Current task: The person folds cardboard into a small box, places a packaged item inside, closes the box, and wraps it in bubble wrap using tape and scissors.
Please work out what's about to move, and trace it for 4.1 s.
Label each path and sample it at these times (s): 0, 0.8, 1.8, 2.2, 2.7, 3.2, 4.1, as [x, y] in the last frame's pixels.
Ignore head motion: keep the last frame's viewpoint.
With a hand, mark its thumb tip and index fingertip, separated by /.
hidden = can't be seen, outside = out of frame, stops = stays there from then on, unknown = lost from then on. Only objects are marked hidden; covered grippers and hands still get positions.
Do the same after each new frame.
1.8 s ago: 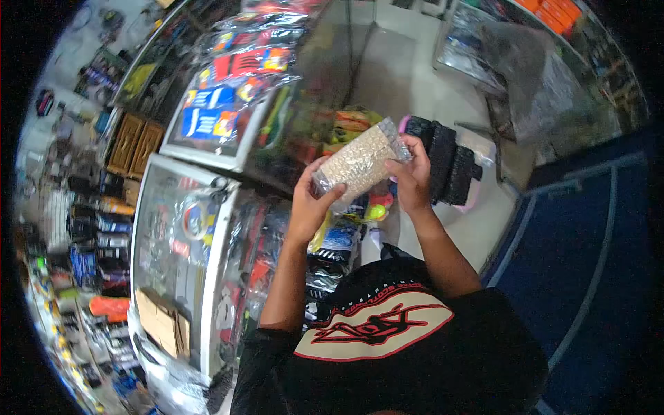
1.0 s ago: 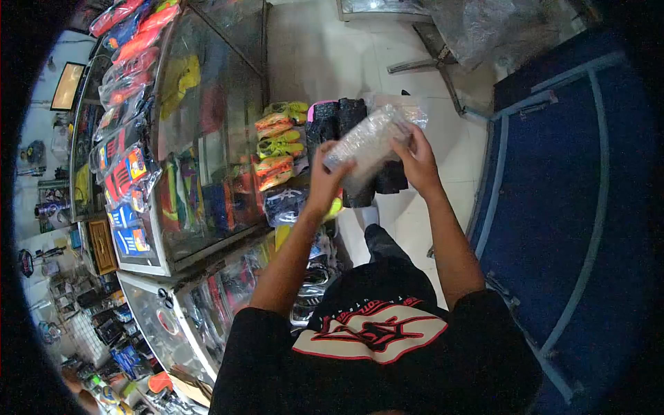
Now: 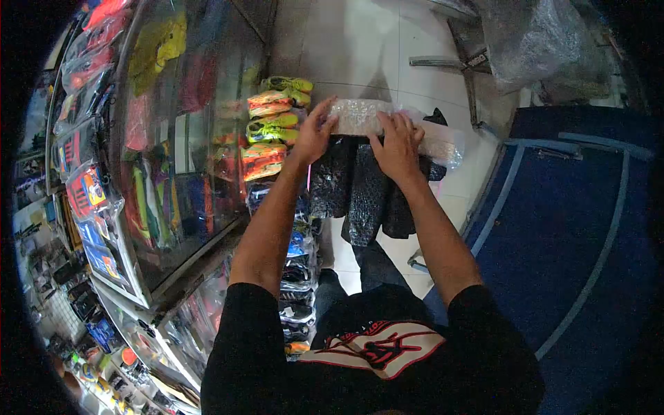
small brown cardboard box: [174, 392] [174, 392] [174, 392] [174, 392] [173, 393] [172, 396] [149, 389]
left hand: [338, 118]/[335, 96] [354, 131]/[349, 105] [209, 344]/[202, 334] [198, 395]/[192, 392] [191, 399]/[179, 407] [189, 402]/[180, 403] [163, 402]/[153, 394]
right hand: [371, 137]/[380, 113] [370, 140]/[381, 115] [201, 345]/[190, 333] [191, 395]/[185, 391] [186, 395]/[175, 388] [181, 405]/[169, 394] [173, 413]/[156, 398]

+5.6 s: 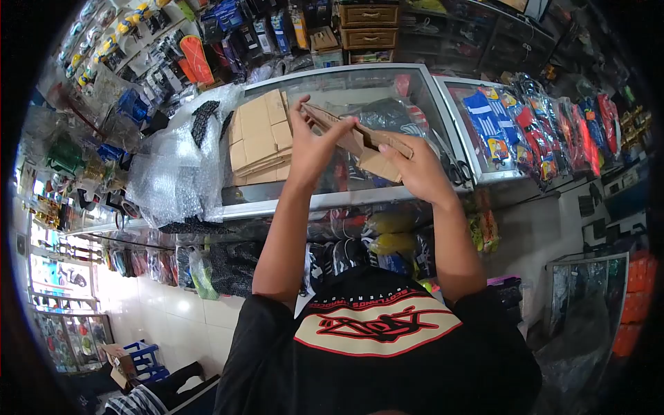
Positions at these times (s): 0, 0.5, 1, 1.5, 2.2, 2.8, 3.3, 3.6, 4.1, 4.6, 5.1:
small brown cardboard box: [358, 140] [361, 140] [356, 149] [346, 152] [339, 136] stops
roll of clear tape: [421, 155] [421, 155] [421, 155] [421, 155] [421, 155] [421, 155] [432, 164] [432, 160] [437, 167] [430, 170] [426, 172]
left hand: [347, 121]/[309, 96] [324, 139]/[312, 128] [331, 154]/[323, 127] [329, 163]/[312, 142] [332, 161]/[306, 137] [416, 186]/[416, 166] [418, 176]/[408, 147] [426, 176]/[423, 156] [420, 180]/[423, 166] [411, 171]/[414, 156] [414, 165]/[415, 154]
right hand: [381, 146]/[375, 139] [388, 134]/[387, 127] [384, 138]/[379, 134] [398, 118]/[385, 120] [369, 171]/[371, 142] [427, 171]/[431, 161] [445, 179]/[447, 172] [438, 186]/[440, 176] [448, 171]/[460, 150] [448, 164]/[444, 148] [440, 163]/[436, 148]

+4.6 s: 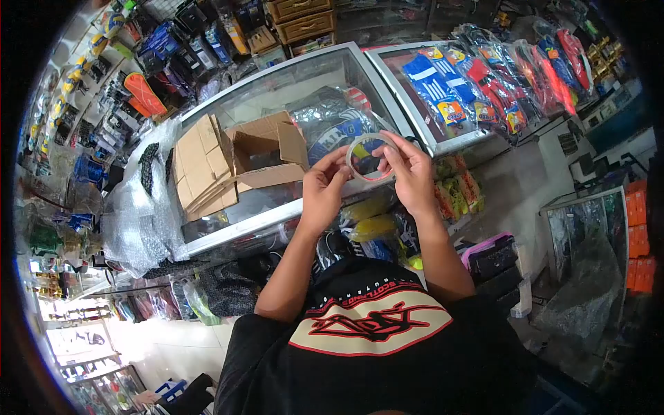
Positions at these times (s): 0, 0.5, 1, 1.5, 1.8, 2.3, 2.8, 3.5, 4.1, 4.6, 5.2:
right hand: [385, 148]/[379, 131] [374, 151]/[368, 134] [365, 161]/[362, 153] [362, 172]/[361, 158] [360, 173]/[362, 162] [362, 174]/[365, 168] stops

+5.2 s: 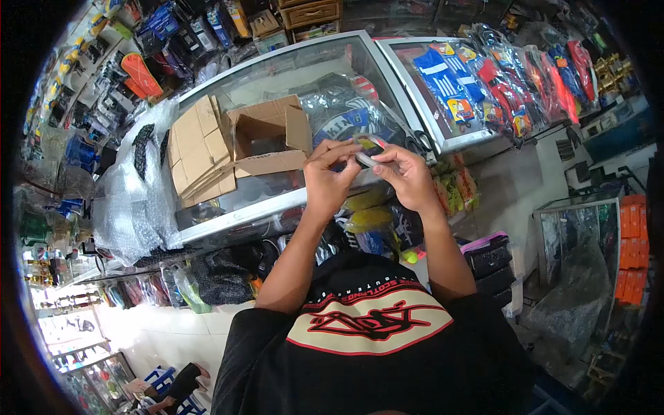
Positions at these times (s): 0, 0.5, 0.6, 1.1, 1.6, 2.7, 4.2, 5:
left hand: [354, 161]/[358, 145] [355, 150]/[348, 128] [353, 149]/[350, 129] [351, 149]/[347, 134] [369, 166]/[352, 125] [353, 147]/[347, 125] [355, 158]/[348, 149] [355, 162]/[347, 151]
right hand: [373, 169]/[372, 161] [391, 151]/[383, 143] [398, 152]/[387, 141] [397, 137]/[385, 123] [403, 131]/[394, 129] [369, 162]/[365, 146] [374, 167]/[368, 150] [369, 170]/[364, 154]

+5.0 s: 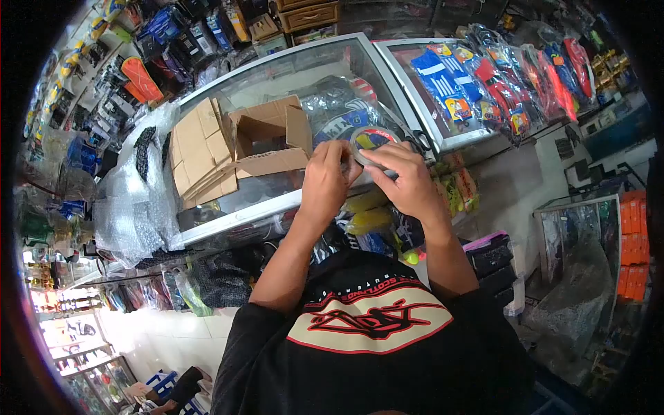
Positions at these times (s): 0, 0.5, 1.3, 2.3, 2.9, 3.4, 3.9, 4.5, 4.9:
left hand: [355, 161]/[347, 150] [352, 158]/[347, 149] [358, 168]/[354, 156] [352, 162]/[350, 152] [355, 158]/[350, 148] [355, 159]/[355, 149] [357, 172]/[358, 162] [352, 176]/[357, 164] [347, 175]/[354, 165]
right hand: [369, 169]/[364, 153] [372, 166]/[367, 148] [373, 170]/[368, 155] [373, 167]/[366, 153] [373, 165]/[367, 151] [377, 164]/[369, 150] [370, 158]/[376, 117] [362, 162]/[377, 113] [354, 169]/[378, 109]

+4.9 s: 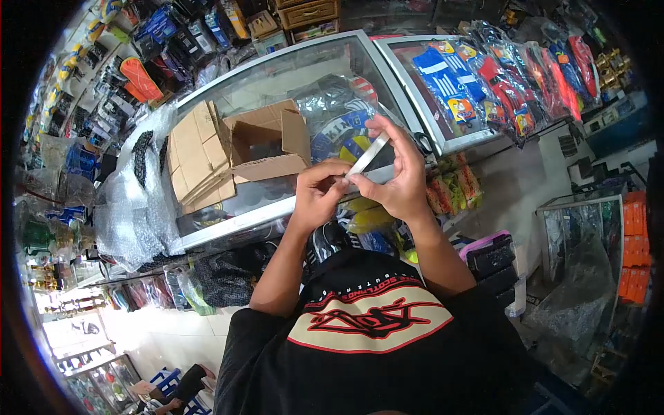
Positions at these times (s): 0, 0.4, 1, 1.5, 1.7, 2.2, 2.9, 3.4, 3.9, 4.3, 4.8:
roll of clear tape: [367, 156] [367, 158] [369, 153] [374, 156] [375, 156] [377, 158] [374, 157] [377, 155] [377, 158] [381, 153] [382, 159]
left hand: [346, 181]/[352, 171] [349, 181]/[355, 176] [352, 175]/[361, 169] [357, 177]/[361, 168] [359, 179]/[363, 171] [360, 182]/[364, 174] [355, 178]/[362, 172] [353, 176]/[354, 166] [353, 174]/[347, 167] [351, 170]/[348, 161] [352, 166]/[353, 160]
right hand: [352, 177]/[376, 114] [356, 175]/[373, 119] [364, 155]/[372, 124] [368, 153]/[374, 124] [369, 155]/[375, 124] [368, 158]/[374, 127] [364, 153]/[373, 126] [364, 151]/[376, 125] [358, 148]/[378, 128] [366, 141]/[378, 128] [364, 147]/[371, 136]

